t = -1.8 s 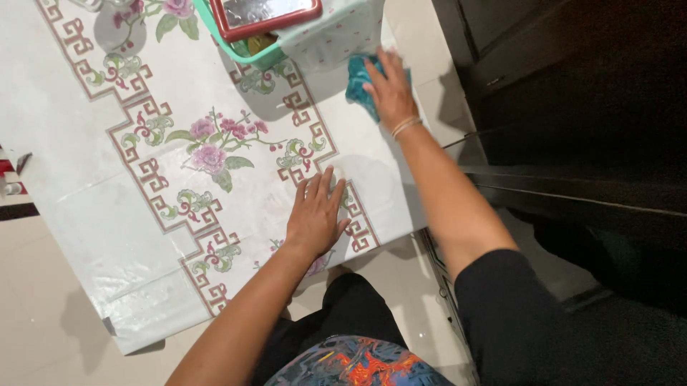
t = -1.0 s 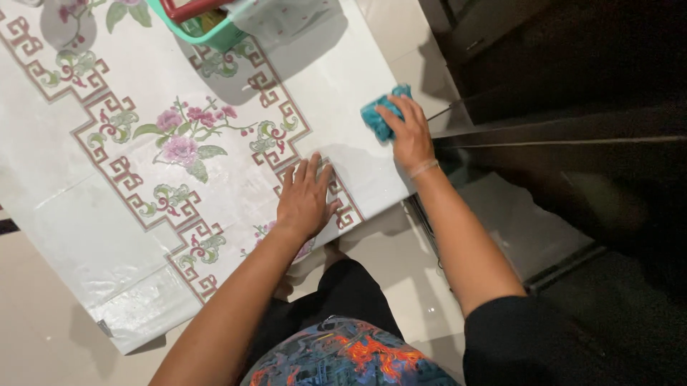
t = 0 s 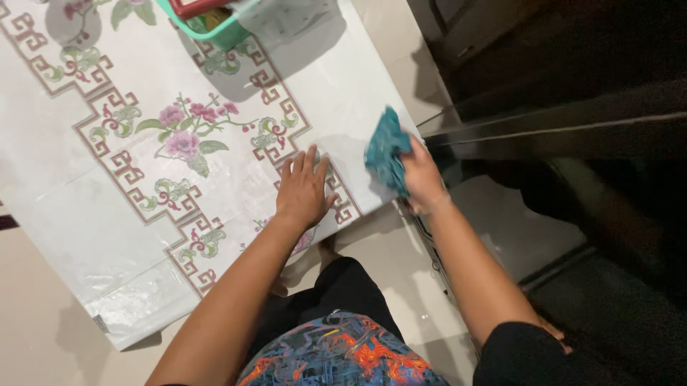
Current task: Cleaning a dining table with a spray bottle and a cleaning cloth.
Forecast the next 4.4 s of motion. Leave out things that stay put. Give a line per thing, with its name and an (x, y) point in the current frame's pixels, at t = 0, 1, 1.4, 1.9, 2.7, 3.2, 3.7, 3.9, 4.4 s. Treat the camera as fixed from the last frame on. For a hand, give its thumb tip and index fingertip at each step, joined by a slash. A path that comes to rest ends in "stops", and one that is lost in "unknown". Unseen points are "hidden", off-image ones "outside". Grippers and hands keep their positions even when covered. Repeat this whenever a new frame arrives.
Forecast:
teal cleaning cloth: (388, 152) (338, 77) (368, 148) (387, 196) (277, 79) (285, 96) (328, 149) (339, 166) (341, 198)
left hand: (335, 195)/(324, 155) (329, 197)/(316, 159) (332, 198)/(323, 160) (335, 204)/(325, 166) (291, 211)/(272, 178) (283, 216)/(263, 183) (292, 223)/(274, 190) (293, 224)/(275, 192) (288, 228)/(270, 196)
right hand: (399, 151)/(396, 131) (336, 98)/(318, 76) (366, 167)/(350, 146) (388, 216)/(371, 199) (268, 99)/(249, 69) (271, 114)/(256, 87) (319, 163)/(303, 142) (331, 179)/(315, 160) (341, 201)/(335, 182)

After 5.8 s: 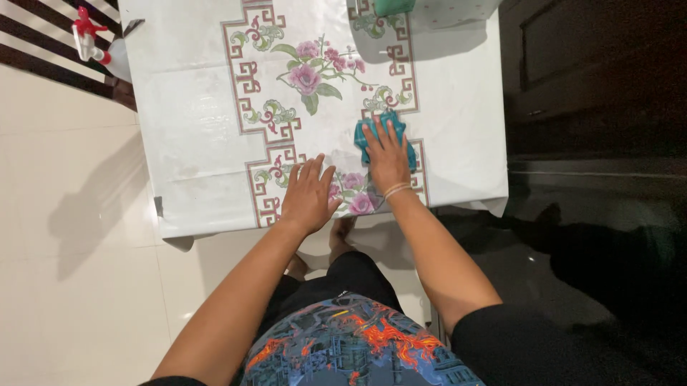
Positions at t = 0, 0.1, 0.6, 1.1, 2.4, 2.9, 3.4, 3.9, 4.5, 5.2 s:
teal cleaning cloth: (383, 140) (387, 152) (390, 189) (378, 159) (371, 154) (374, 188) (369, 167) (331, 65) (346, 138) (353, 197)
left hand: (339, 201)/(330, 166) (339, 201)/(332, 166) (338, 204)/(332, 169) (334, 204)/(324, 171) (333, 205)/(321, 171) (333, 208)/(320, 175) (329, 206)/(313, 173) (321, 201)/(301, 171) (322, 206)/(306, 175) (329, 228)/(318, 196)
right hand: (369, 149)/(364, 126) (372, 161)/(368, 138) (389, 204)/(375, 181) (384, 149)/(386, 131) (362, 171)/(354, 145) (369, 203)/(359, 182) (384, 150)/(378, 140) (321, 84)/(317, 52) (342, 152)/(332, 131) (356, 211)/(342, 194)

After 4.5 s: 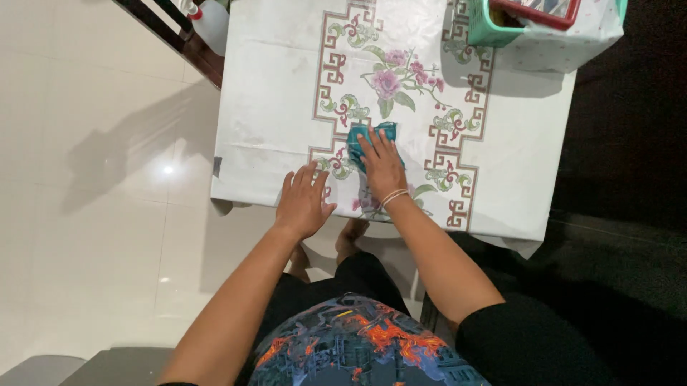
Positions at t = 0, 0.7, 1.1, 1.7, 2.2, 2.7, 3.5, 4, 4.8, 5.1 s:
teal cleaning cloth: (371, 146) (364, 205) (362, 220) (353, 74) (358, 100) (359, 162) (368, 189) (351, 70) (348, 165) (347, 207)
left hand: (333, 207)/(325, 173) (335, 230)/(332, 197) (334, 232)/(330, 195) (331, 201)/(316, 165) (331, 206)/(316, 172) (333, 209)/(320, 175) (331, 215)/(316, 181) (326, 214)/(308, 182) (331, 216)/(315, 183) (328, 216)/(318, 187)
right hand: (364, 158)/(360, 135) (364, 220)/(354, 199) (366, 230)/(357, 211) (330, 100)/(335, 56) (337, 119)/(335, 88) (341, 184)/(336, 157) (371, 185)/(370, 172) (326, 85)/(336, 44) (335, 187)/(328, 158) (341, 227)/(329, 206)

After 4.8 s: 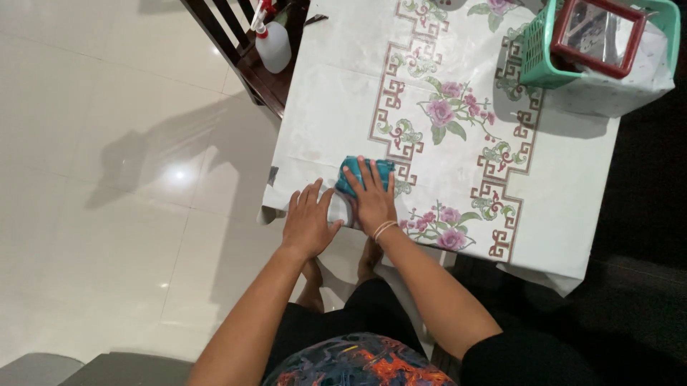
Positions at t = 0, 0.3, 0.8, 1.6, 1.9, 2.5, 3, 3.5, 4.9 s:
teal cleaning cloth: (364, 177) (355, 226) (347, 107) (339, 122) (331, 194) (344, 151) (320, 55) (312, 209) outside
left hand: (341, 223)/(329, 189) (338, 224)/(332, 193) (325, 211)/(315, 185) (319, 212)/(309, 184) (321, 215)/(310, 187) (314, 205)/(301, 181) (312, 211)/(296, 185) (304, 223)/(293, 203) (267, 312)/(263, 297)
right hand: (347, 196)/(346, 167) (347, 237)/(339, 214) (357, 111)/(363, 82) (338, 147)/(340, 115) (330, 208)/(326, 178) (359, 148)/(360, 130) (319, 80)/(328, 45) (306, 216)/(296, 189) (305, 301)/(295, 291)

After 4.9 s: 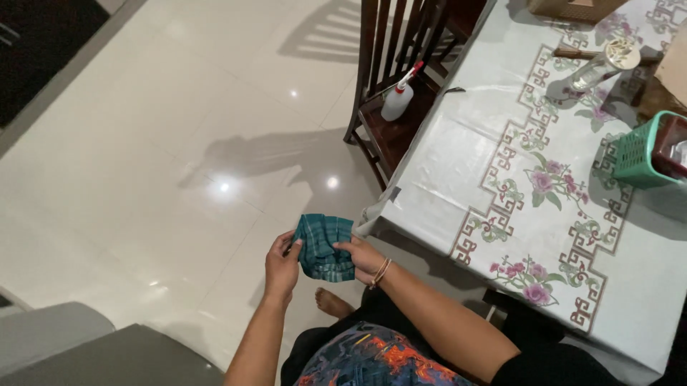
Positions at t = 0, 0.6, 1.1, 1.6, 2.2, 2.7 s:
teal cleaning cloth: (325, 247) (360, 117) (333, 65) stops
red and white checked cloth: hidden hidden outside outside outside (356, 63)
left hand: (300, 241)/(298, 232) (271, 172)/(268, 165) (271, 124)/(272, 120) (299, 86)/(302, 79) outside/(318, 13) outside/(345, 2)
right hand: (334, 243)/(326, 236) (367, 142)/(378, 145) (339, 136)/(338, 135) (355, 5)/(372, 0) outside (333, 58)/(356, 22)

